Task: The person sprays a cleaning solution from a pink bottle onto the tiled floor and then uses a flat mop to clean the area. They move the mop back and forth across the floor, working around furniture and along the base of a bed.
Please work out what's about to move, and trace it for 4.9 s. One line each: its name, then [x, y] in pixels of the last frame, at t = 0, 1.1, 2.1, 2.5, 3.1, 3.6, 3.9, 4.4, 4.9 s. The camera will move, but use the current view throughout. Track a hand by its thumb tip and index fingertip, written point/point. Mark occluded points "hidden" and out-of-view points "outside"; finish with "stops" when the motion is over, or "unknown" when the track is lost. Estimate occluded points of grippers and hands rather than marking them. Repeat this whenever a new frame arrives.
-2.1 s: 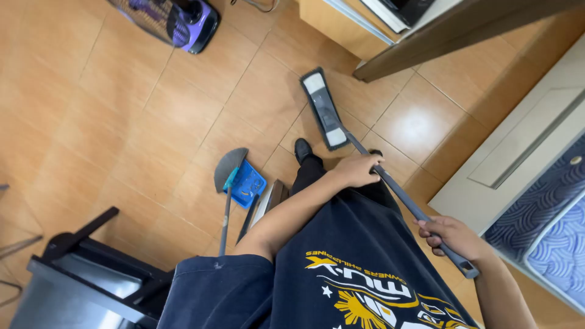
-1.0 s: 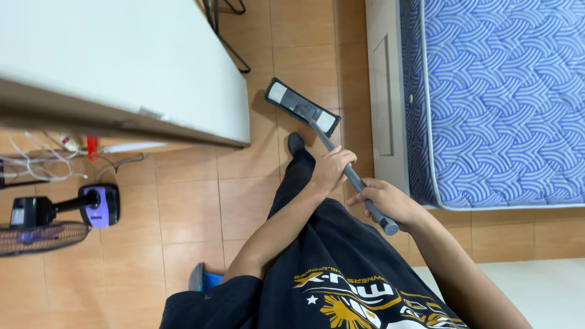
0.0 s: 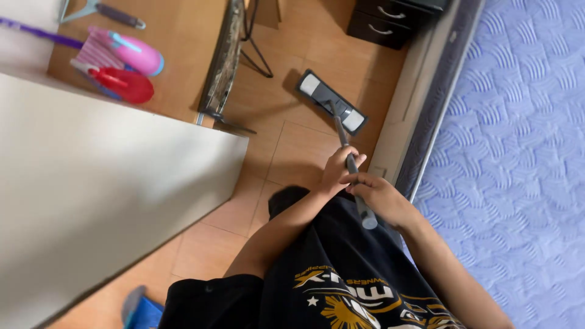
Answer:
gray flat mop: [343, 135] [241, 72] [249, 154] [224, 195] [200, 222] [190, 236] [197, 237] [194, 243] [194, 244]
pink spray bottle: [133, 54] [93, 12] [328, 200] [269, 252] [177, 280] [172, 298] [185, 297] [186, 302] [184, 306]
left hand: [364, 156]/[356, 157] [264, 111]/[263, 103] [235, 161]/[235, 174] [219, 201]/[214, 209] [206, 265]/[205, 241] [211, 270]/[210, 249] [218, 275]/[221, 258] [214, 281]/[217, 265] [214, 283]/[218, 264]
right hand: [354, 190]/[342, 185] [116, 44]/[108, 16] [346, 189]/[346, 180] [300, 236]/[299, 237] [207, 233]/[208, 233] [212, 253]/[215, 237] [221, 245]/[227, 242] [229, 246]/[226, 238] [226, 248]/[224, 246]

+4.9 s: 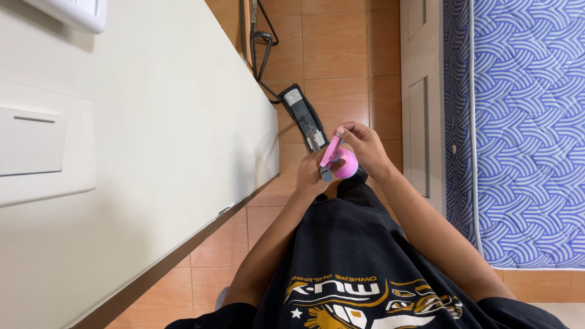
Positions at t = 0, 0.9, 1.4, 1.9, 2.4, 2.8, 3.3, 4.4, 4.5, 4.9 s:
pink spray bottle: [340, 160] [342, 162] [341, 161] [342, 161] [340, 161] [340, 161] [334, 155] [370, 165] stops
right hand: [340, 129]/[335, 133] [342, 133]/[340, 136] [342, 133]/[339, 136] [341, 131]/[338, 136] [339, 134]/[332, 129] [342, 136]/[333, 132] [332, 174]/[343, 129] [366, 149]/[369, 148] [363, 151]/[367, 138] [363, 155]/[366, 152]

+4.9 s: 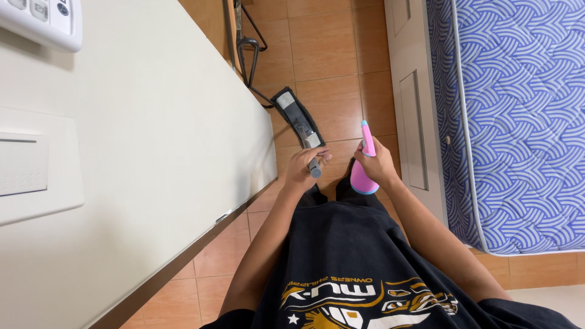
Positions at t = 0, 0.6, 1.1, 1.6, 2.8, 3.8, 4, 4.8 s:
gray flat mop: [303, 135] [306, 135] [305, 134] [304, 133] [300, 120] [305, 124] stops
pink spray bottle: [366, 164] [361, 176] [360, 171] [361, 172] [367, 165] [381, 174] [385, 176] [391, 170]
left hand: [331, 156]/[327, 149] [333, 154]/[329, 147] [332, 153]/[328, 146] [332, 150]/[327, 144] [326, 128]/[326, 128] [331, 132]/[330, 134] stops
right hand: [357, 153]/[360, 149] [348, 162]/[352, 150] [346, 160]/[353, 147] [349, 159]/[354, 151] [359, 143]/[364, 147] [377, 144]/[383, 147] [383, 144]/[389, 151] [392, 138]/[396, 145]

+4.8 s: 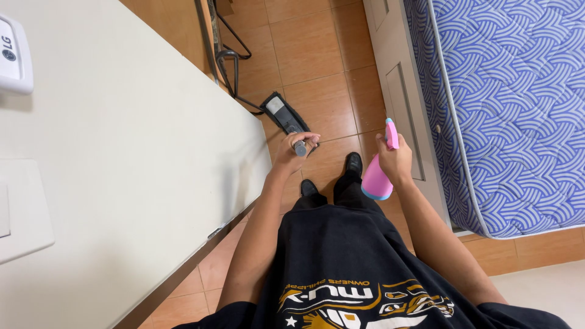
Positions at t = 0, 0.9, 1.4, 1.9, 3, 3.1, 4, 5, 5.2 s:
gray flat mop: [292, 130] [294, 127] [294, 128] [293, 127] [284, 90] [275, 83] [275, 98] [379, 132] [377, 122]
pink spray bottle: [380, 167] [379, 166] [369, 170] [367, 165] [236, 26] [203, 27] [180, 42] stops
left hand: [319, 137]/[318, 139] [321, 135]/[319, 137] [320, 137]/[318, 138] [316, 133]/[314, 133] [311, 98]/[309, 94] [298, 92]/[299, 89] [276, 125]/[285, 132] [407, 191]/[401, 186] [403, 184]/[397, 178]
right hand: [378, 135]/[383, 142] [373, 136]/[378, 136] [356, 141]/[361, 145] [351, 136]/[359, 140] [212, 0]/outside [174, 3]/outside [266, 98]/[272, 119] [415, 210]/[417, 197] [410, 200]/[413, 190]

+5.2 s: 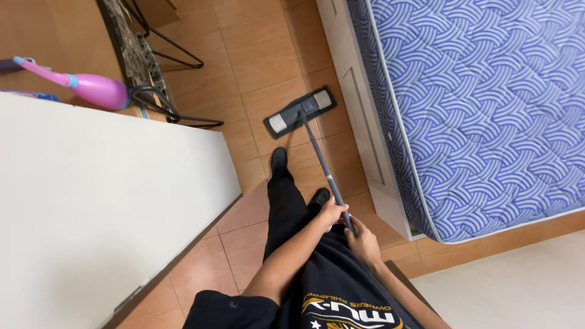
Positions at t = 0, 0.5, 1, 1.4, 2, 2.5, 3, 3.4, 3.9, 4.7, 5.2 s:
gray flat mop: [315, 146] [272, 25] [289, 22] [317, 105] [290, 30] [290, 19] [306, 113] [296, 123] [247, 28] [284, 127] [215, 26]
left hand: [348, 205]/[343, 197] [299, 129]/[299, 118] [295, 137]/[297, 131] [339, 184]/[352, 169] [305, 113]/[315, 94] [284, 104]/[287, 90] [324, 177]/[338, 161] [323, 194]/[331, 182] [273, 109]/[276, 88] [313, 191]/[321, 175] [244, 100]/[248, 79]
right hand: [347, 229]/[351, 216] [301, 91]/[305, 85] [313, 80]/[319, 76] [352, 189]/[354, 182] [319, 101]/[322, 96] [305, 54]/[310, 51] [339, 190]/[341, 180] [338, 206]/[342, 197] [277, 92]/[281, 86] [325, 196]/[327, 184] [252, 84]/[253, 83]

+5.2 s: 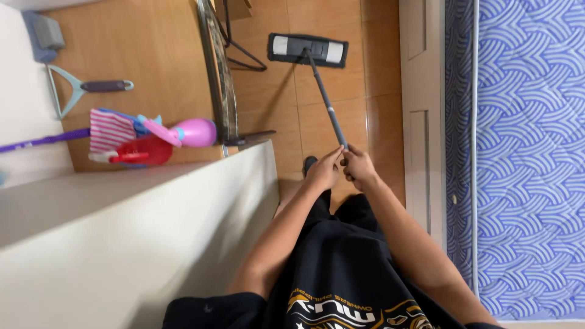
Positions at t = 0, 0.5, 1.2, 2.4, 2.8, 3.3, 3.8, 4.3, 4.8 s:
gray flat mop: [321, 85] [314, 19] outside outside outside outside outside outside outside
left hand: [334, 167]/[342, 146] [331, 103]/[336, 81] outside/[309, 2] [306, 12]/[304, 7] [303, 14]/[300, 9] [304, 9]/[303, 1] [305, 14]/[306, 4] [301, 5]/[303, 17] outside
right hand: [345, 151]/[343, 145] [337, 82]/[334, 83] [318, 14]/[315, 19] outside [346, 14]/[352, 5] outside outside outside outside

